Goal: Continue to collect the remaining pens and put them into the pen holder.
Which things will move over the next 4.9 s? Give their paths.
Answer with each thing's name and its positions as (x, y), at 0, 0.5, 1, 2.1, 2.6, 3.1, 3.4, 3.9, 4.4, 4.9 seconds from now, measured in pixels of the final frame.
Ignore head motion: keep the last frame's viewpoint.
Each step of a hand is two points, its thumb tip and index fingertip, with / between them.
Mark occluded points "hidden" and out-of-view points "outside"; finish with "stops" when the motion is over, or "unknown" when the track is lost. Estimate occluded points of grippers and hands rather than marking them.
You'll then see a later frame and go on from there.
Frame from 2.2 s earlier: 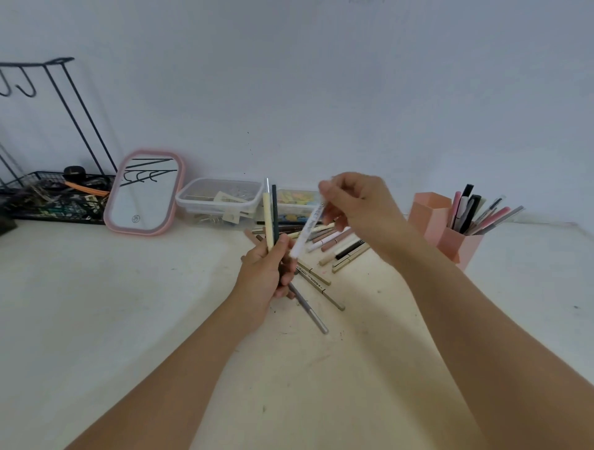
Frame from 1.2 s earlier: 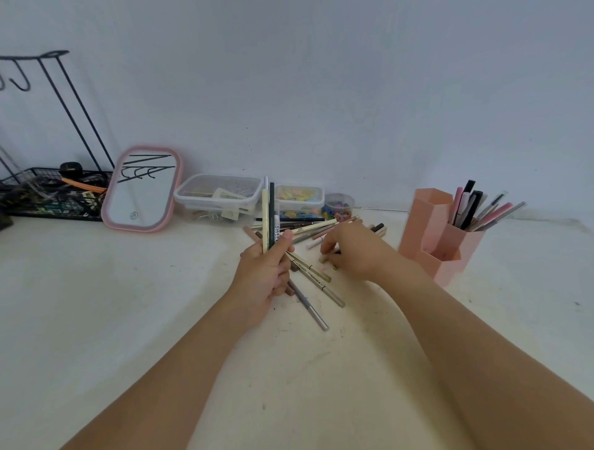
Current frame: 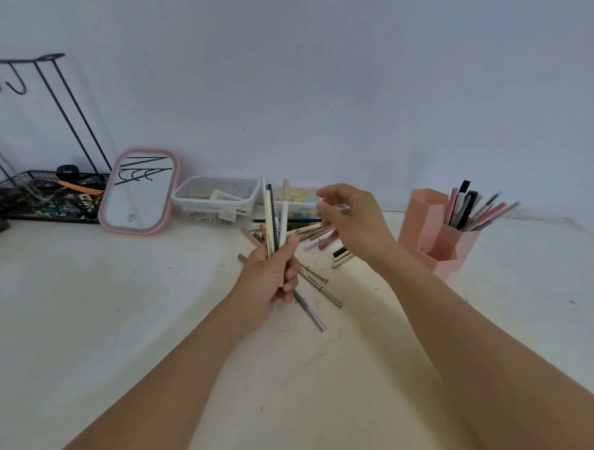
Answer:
bunch of mostly cream, white and black pens: (275, 225) (254, 220) (257, 221) (253, 222) (262, 222) (284, 225) (282, 237) (253, 228) stops
cream pen with tan cap: (284, 223) (257, 214) (257, 214) (251, 216) (260, 218) (281, 213) (280, 225) (245, 220) stops
dusty pink pen: (328, 241) (325, 247) (317, 233) (260, 221) (269, 219) (289, 219) (285, 220) (261, 223) (263, 221) (266, 221)
thick black pen: (342, 251) (342, 251) (342, 251) (348, 254) (331, 227) (295, 233) (289, 247) (258, 234) stops
white pen: (318, 241) (318, 241) (318, 241) (318, 241) (318, 241) (318, 241) (318, 241) (318, 241) (321, 252) (315, 256)
left hand: (299, 237)/(293, 252) (287, 229)/(272, 258) (286, 229)/(279, 251) (280, 227)/(275, 247) (291, 229)/(281, 252) (281, 225)/(308, 263) (316, 255)/(303, 260) (284, 233)/(277, 250) (283, 232)/(279, 242) (285, 233)/(279, 243)
right hand: (321, 205)/(318, 198) (334, 243)/(322, 247) (316, 236)/(309, 238) (357, 254)/(337, 250) (336, 234)/(326, 229) (301, 206)/(297, 199) (289, 221)/(291, 214) (334, 241)/(320, 227) (330, 241)/(325, 241) (321, 250)/(315, 251)

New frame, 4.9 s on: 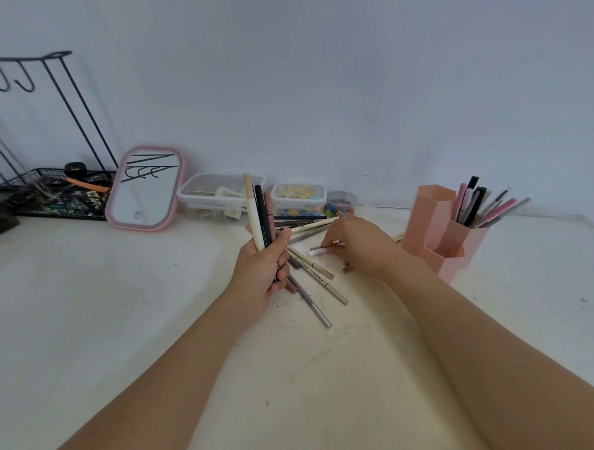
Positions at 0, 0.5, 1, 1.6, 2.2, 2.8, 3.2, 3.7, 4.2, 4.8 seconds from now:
bunch of mostly cream, white and black pens: (260, 224) (261, 222) (258, 222) (238, 220) (238, 220) (254, 218) (264, 221) (244, 217) (239, 218) (265, 219)
white pen: (321, 251) (307, 215) (252, 218) (228, 214) (229, 214) (262, 208) (260, 210) (251, 210) (249, 212) (267, 216)
grey pen: (306, 237) (306, 237) (306, 237) (304, 241) (320, 246) (298, 202) (311, 206) (246, 211) (242, 213) (265, 211)
rose gold pen: hidden (321, 249) (321, 249) (321, 249) (321, 249) (321, 249) (321, 249) (321, 249) (328, 251) (298, 225)
left hand: (290, 229)/(284, 239) (293, 223)/(288, 243) (291, 229)/(281, 238) (268, 217)/(267, 231) (274, 222)/(268, 238) (297, 229)/(285, 239) (310, 244)/(295, 244) (275, 224)/(273, 235) (269, 222)/(269, 235) (290, 223)/(295, 246)
right hand: (326, 247)/(320, 247) (316, 195)/(313, 201) (319, 217)/(312, 212) (319, 235)/(313, 237) (338, 236)/(335, 240) (299, 208)/(289, 202) (309, 219)/(309, 220) (358, 223)/(356, 217) (327, 247)/(323, 240) (308, 194)/(305, 196)

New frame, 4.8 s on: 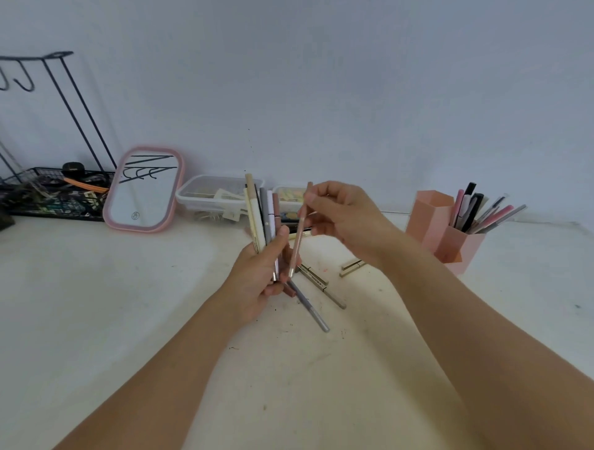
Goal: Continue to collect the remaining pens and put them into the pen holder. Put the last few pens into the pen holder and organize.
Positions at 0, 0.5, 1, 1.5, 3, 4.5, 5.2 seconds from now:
pink pen holder: (444, 234) (444, 234) (444, 234) (444, 234) (444, 234) (444, 234) (441, 267)
bunch of mostly cream, white and black pens: (265, 223) (232, 218) (219, 219) (236, 220) (225, 219) (447, 253) (506, 283)
grey pen: (265, 215) (237, 212) (224, 214) (240, 213) hidden hidden hidden
rose gold pen: (300, 230) (243, 214) (226, 212) (242, 212) (237, 211) hidden hidden
cream pen: (303, 234) (303, 234) (301, 237) (254, 229) (237, 230) hidden hidden
slim black pen: (300, 229) (300, 229) (300, 229) hidden (330, 208) hidden hidden
left hand: (290, 227)/(294, 249) (270, 229)/(263, 234) (258, 230)/(253, 231) (270, 221)/(272, 232) (262, 229)/(256, 234) (331, 273)/(327, 266) (458, 252)/(420, 207)
right hand: (308, 198)/(305, 200) (326, 236)/(323, 220) (323, 235)/(323, 235) (265, 238)/(263, 248) (342, 175)/(341, 181) (431, 243)/(441, 260) (470, 272)/(467, 276)

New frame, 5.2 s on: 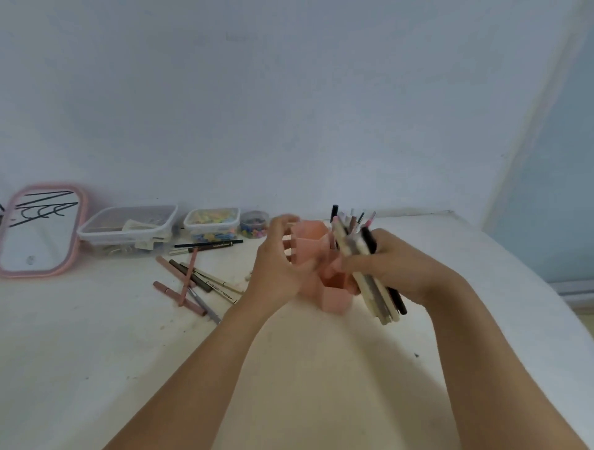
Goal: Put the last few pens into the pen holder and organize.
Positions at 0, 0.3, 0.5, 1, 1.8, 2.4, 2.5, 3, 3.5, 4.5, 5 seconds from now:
pink pen holder: (324, 266) (322, 276) (321, 277) (321, 280) (320, 280) (338, 265) (341, 260) (344, 254) stops
bunch of mostly cream, white and black pens: (369, 272) (375, 200) (340, 178) (304, 210) (323, 210) stops
thin pink pencil: (188, 276) (188, 276) (188, 276) (188, 276) (188, 276) (188, 276) (188, 276) (188, 276) (184, 276) (144, 265) (128, 249)
left hand: (333, 251)/(302, 217) (323, 266)/(305, 237) (321, 266)/(305, 237) (321, 264)/(304, 237) (324, 266)/(296, 235) (290, 267)/(280, 249) (261, 264)/(252, 251) (162, 276)/(166, 283) (170, 270)/(176, 277) (152, 261)/(168, 270) (138, 258)/(156, 269)
right hand: (337, 267)/(337, 271) (366, 163)/(368, 175) (321, 149)/(322, 160) (276, 211)/(280, 220) (270, 232)/(287, 193) (326, 231)/(329, 234) (329, 227)/(334, 228) (228, 294)/(232, 294) (203, 282)/(215, 288) (181, 301)/(194, 298) (200, 298)/(213, 296)

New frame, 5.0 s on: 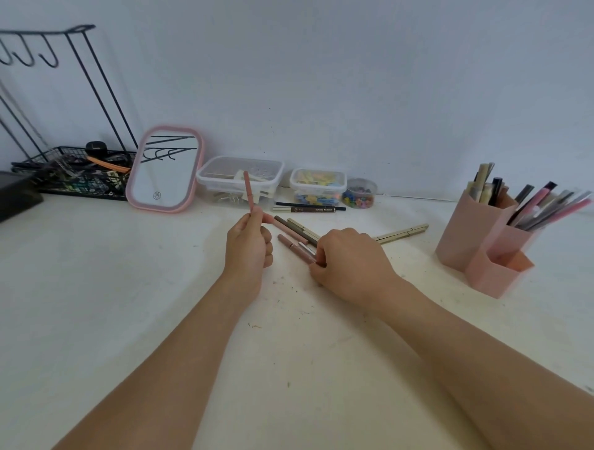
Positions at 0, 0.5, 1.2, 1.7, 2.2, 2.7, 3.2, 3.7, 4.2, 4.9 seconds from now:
thin pink pencil: (251, 198) (277, 194) (266, 194) (250, 187) (265, 187) (303, 193) (255, 183) (248, 186) (242, 184) (226, 193)
dusty pink capped pen: (297, 250) (287, 192) (262, 200) (248, 194) (262, 199) (297, 201) (250, 193) (243, 194) hidden hidden
silver pen: hidden hidden (327, 256) (343, 264) (325, 244) (306, 214) (251, 208) (236, 196) (245, 207) hidden
dark brown pen with silver cap: (303, 210) (303, 210) (303, 210) (303, 210) (303, 210) (303, 210) (303, 210) (303, 207) (258, 199) (235, 197)
bunch of pink, silver and dark pens: hidden (283, 208) (267, 208) (253, 203) (265, 204) (302, 209) (254, 200) (244, 201) (251, 202) (237, 203)
left hand: (257, 208)/(273, 222) (289, 206)/(301, 222) (275, 216)/(288, 226) (265, 208)/(280, 206) (276, 215)/(290, 222) (308, 223)/(313, 237) (269, 204)/(274, 226) (273, 206)/(265, 224) (289, 208)/(280, 222) (271, 209)/(270, 220)
right hand: (312, 261)/(324, 261) (299, 224)/(299, 241) (310, 237)/(317, 240) (340, 267)/(349, 263) (327, 248)/(335, 258) (311, 234)/(307, 243) (334, 217)/(332, 204) (328, 214)/(326, 217) (276, 244)/(275, 246) (342, 216)/(340, 206)

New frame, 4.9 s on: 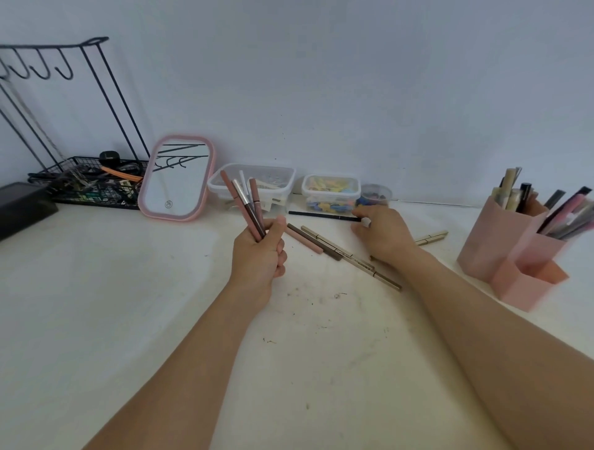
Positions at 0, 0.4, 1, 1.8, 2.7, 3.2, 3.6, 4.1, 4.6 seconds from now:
thin pink pencil: (239, 202) (250, 194) (262, 198) hidden hidden hidden hidden hidden hidden
thin black pencil: (325, 216) (322, 204) (296, 205) (243, 204) (263, 213) (244, 202) hidden hidden hidden
peach pink pen: (303, 239) (303, 239) (300, 239) (297, 239) (285, 218) (242, 219) hidden hidden hidden
dark olive pen: (315, 242) (315, 242) (315, 242) (315, 242) (315, 242) (316, 240) (315, 241) (286, 220) (260, 222)
bunch of pink, silver and dark pens: (250, 212) (255, 206) (262, 208) (252, 210) (269, 213) (248, 210) (260, 208) (262, 211) (275, 211)
left hand: (284, 217)/(284, 229) (271, 210)/(277, 232) (289, 206)/(280, 230) (276, 215)/(276, 227) (278, 214)/(295, 228) (273, 214)/(271, 224) (283, 212)/(280, 227) (287, 206)/(282, 233) (292, 218)/(293, 233)
right hand: (356, 223)/(353, 213) (353, 216)/(351, 221) (301, 248)/(294, 259) (311, 248)/(316, 250) (302, 241)/(298, 256) (333, 249)/(339, 252) (332, 255)/(337, 264) (300, 250)/(296, 260) (306, 249)/(303, 255)

